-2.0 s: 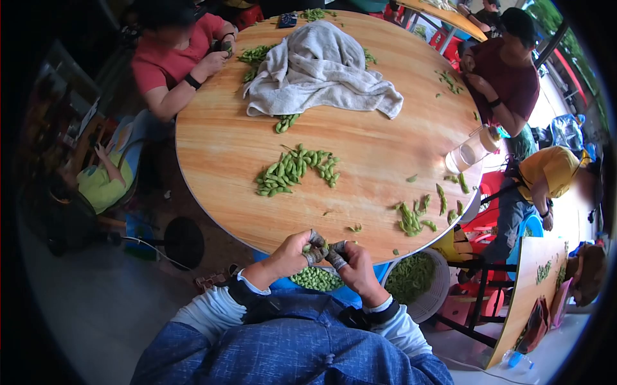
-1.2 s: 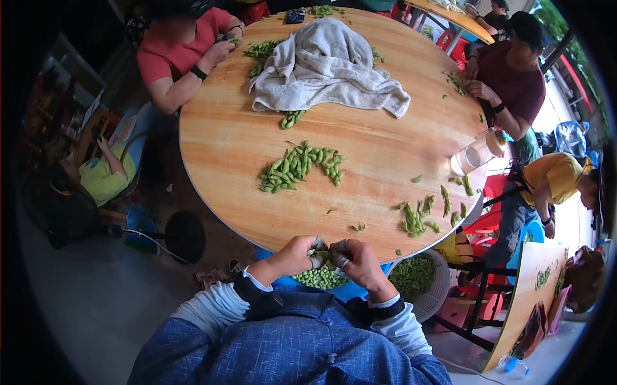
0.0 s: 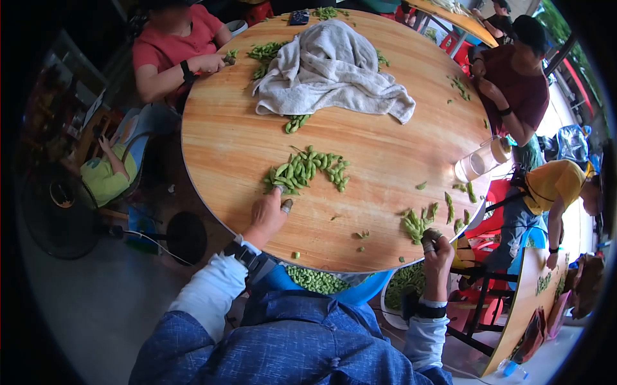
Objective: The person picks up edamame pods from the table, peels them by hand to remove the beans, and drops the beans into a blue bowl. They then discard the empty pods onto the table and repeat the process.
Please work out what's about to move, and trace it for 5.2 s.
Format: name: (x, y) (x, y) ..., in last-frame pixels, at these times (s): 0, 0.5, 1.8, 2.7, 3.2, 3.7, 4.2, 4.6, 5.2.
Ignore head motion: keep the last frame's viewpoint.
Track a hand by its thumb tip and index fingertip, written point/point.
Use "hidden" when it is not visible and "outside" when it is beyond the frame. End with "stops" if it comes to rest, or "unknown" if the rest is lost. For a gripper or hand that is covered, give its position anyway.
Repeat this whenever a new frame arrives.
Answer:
green edamame pod: (278, 189) (326, 234) (338, 254) (332, 251) (334, 252) (323, 254) (326, 251) (344, 241) hidden
left hand: (289, 201)/(281, 192) (324, 240)/(322, 244) (329, 262)/(327, 266) (333, 260)/(322, 252) (317, 265)/(323, 258) (315, 245)/(321, 254) (325, 254)/(327, 261) (315, 258)/(326, 255) (283, 228)/(279, 221)
right hand: (423, 240)/(427, 232) (347, 252)/(342, 242) (352, 258)/(343, 251) (342, 255)/(340, 256) (337, 259)/(332, 253) (330, 264)/(327, 257) (334, 258)/(332, 254) (356, 243)/(353, 238) (330, 227)/(327, 221)

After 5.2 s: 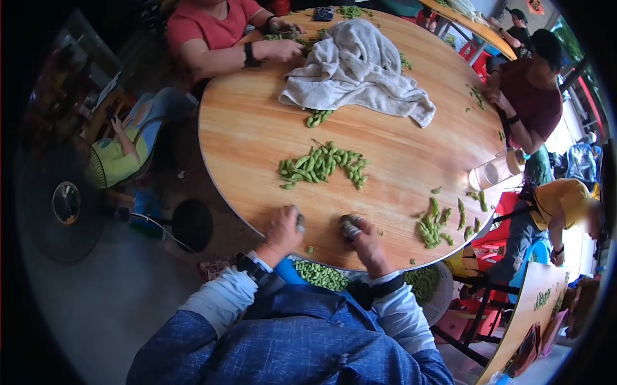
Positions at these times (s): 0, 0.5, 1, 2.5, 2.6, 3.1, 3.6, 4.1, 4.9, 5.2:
green edamame pod: hidden hidden hidden hidden hidden hidden hidden hidden (306, 199) (330, 270)
bunch of green edamame pods: hidden hidden (331, 159) (326, 200) stops
left hand: (299, 222)/(295, 214) (327, 284)/(331, 279) (319, 280)/(327, 275) (317, 254)/(315, 248) (315, 256)/(316, 248) (291, 200)/(297, 188) (300, 193)/(301, 186) (303, 187)/(298, 178) (304, 205)/(300, 201) (316, 275)/(318, 265)
right hand: (347, 224)/(344, 218) (410, 224)/(407, 220) (343, 173)/(342, 152) (357, 234)/(361, 223) (355, 234)/(359, 223) (358, 237)/(359, 226) (361, 241)/(361, 230) (362, 241)/(364, 230) (361, 244)/(365, 232) (342, 275)/(334, 266)

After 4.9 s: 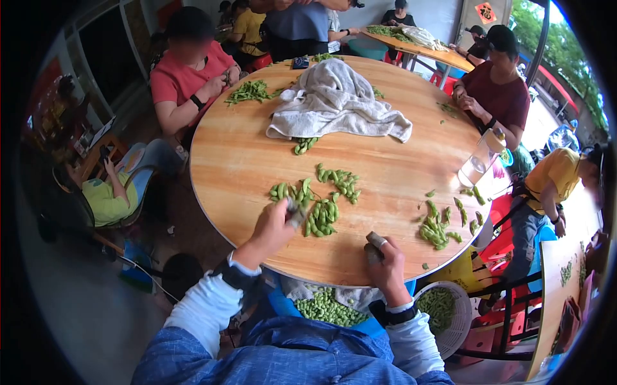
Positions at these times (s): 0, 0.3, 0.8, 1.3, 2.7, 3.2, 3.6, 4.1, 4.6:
green edamame pod: (301, 210) (337, 279) (343, 294) (347, 304) (349, 292) (347, 293) (340, 302) hidden hidden
left hand: (300, 216)/(295, 213) (322, 291)/(323, 277) (319, 300)/(325, 293) (324, 310)/(331, 304) (338, 300)/(352, 292) (342, 295)/(348, 301) (335, 308)/(344, 305) (328, 298)/(331, 293) (297, 202)/(292, 197)
right hand: (366, 250)/(368, 237) (352, 279)/(341, 274) (355, 295)/(348, 294) (359, 307)/(352, 307) (349, 302)/(348, 293) (348, 303)/(347, 296) (352, 305)/(350, 299) (428, 290)/(429, 285) (376, 296)/(377, 288)

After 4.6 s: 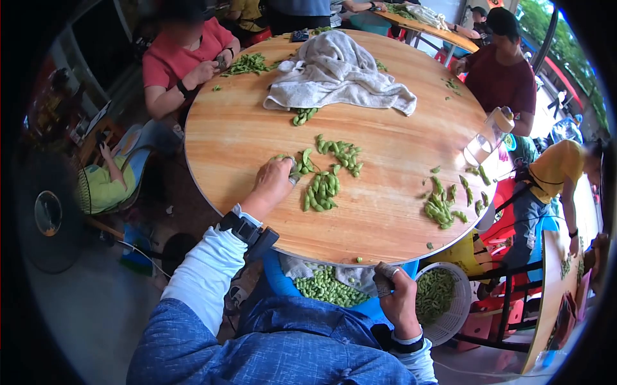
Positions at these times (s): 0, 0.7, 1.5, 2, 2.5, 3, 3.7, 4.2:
green edamame pod: (290, 162) (337, 261) (345, 272) (345, 274) (343, 275) (339, 278) (357, 268) (356, 268)
left hand: (295, 175)/(290, 170) (328, 268)/(333, 258) (324, 281)/(319, 276) (325, 284)/(320, 280) (335, 282)/(336, 276) (333, 275)/(339, 271) (342, 285)/(354, 283) (346, 284)/(348, 289)
right hand: (379, 276)/(379, 268) (348, 259)/(344, 247) (356, 273)/(348, 271) (353, 278)/(347, 276) (348, 285)/(346, 280) (353, 289)/(351, 279) (361, 281)/(353, 277) (352, 284)/(348, 275)

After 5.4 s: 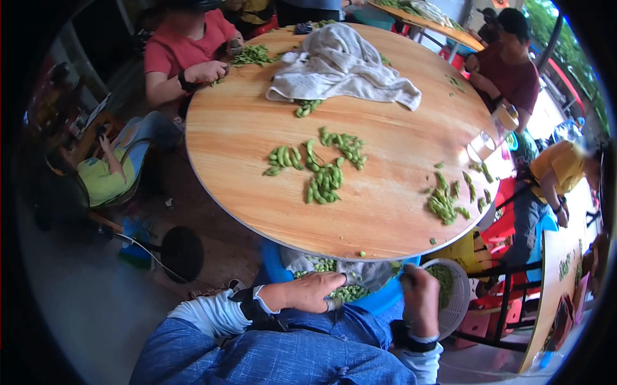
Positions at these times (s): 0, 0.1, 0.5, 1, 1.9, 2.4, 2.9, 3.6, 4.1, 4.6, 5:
green edamame pod: hidden hidden hidden (283, 151) (359, 253) (359, 269) (352, 268) (357, 265) (353, 267) (349, 266) (342, 276)
left hand: (340, 299)/(343, 287) (340, 299)/(342, 284) (276, 169)/(275, 168) (281, 154)/(280, 147) (351, 263)/(359, 258) (351, 275)/(353, 274) (333, 273)/(337, 262) (344, 273)/(352, 258) (330, 277)/(337, 268) (334, 260)/(349, 265) (338, 264)/(349, 270)
right hand: (405, 277)/(404, 270) (426, 273)/(428, 264) (359, 264)/(357, 252) (365, 273)/(365, 263) (374, 261)/(368, 255) (372, 271)/(367, 264) (368, 271)/(362, 264) (366, 270)/(358, 264) (363, 269)/(354, 267) (351, 281)/(351, 272) (352, 288)/(350, 279)

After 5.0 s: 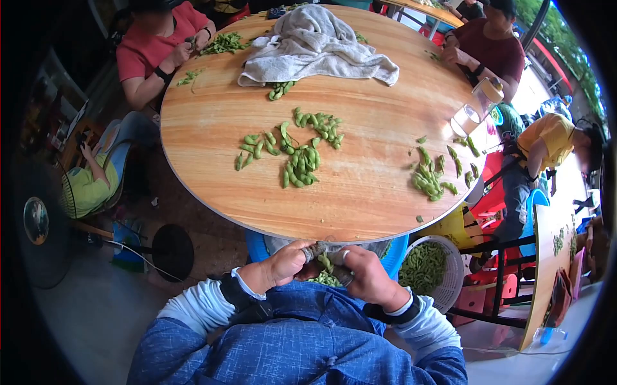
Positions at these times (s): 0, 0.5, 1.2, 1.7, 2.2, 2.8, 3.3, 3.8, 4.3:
green edamame pod: (325, 262) (333, 256) (320, 260) (322, 258) (330, 255) (325, 258) (335, 265) (335, 274) (333, 276)
left hand: (320, 249)/(332, 255) (329, 259)/(334, 259) (316, 261)/(323, 259) (322, 257)/(324, 253) (318, 252)/(322, 245) (321, 259)/(323, 256) (326, 266)/(335, 261) (330, 273)/(339, 248) (332, 282)/(342, 252)
right hand: (336, 273)/(333, 264) (346, 273)/(347, 265) (335, 274)/(337, 268) (338, 269)/(337, 264) (338, 260)/(331, 259) (336, 270)/(336, 265) (345, 271)/(348, 268) (345, 282)/(335, 275) (338, 288)/(331, 276)

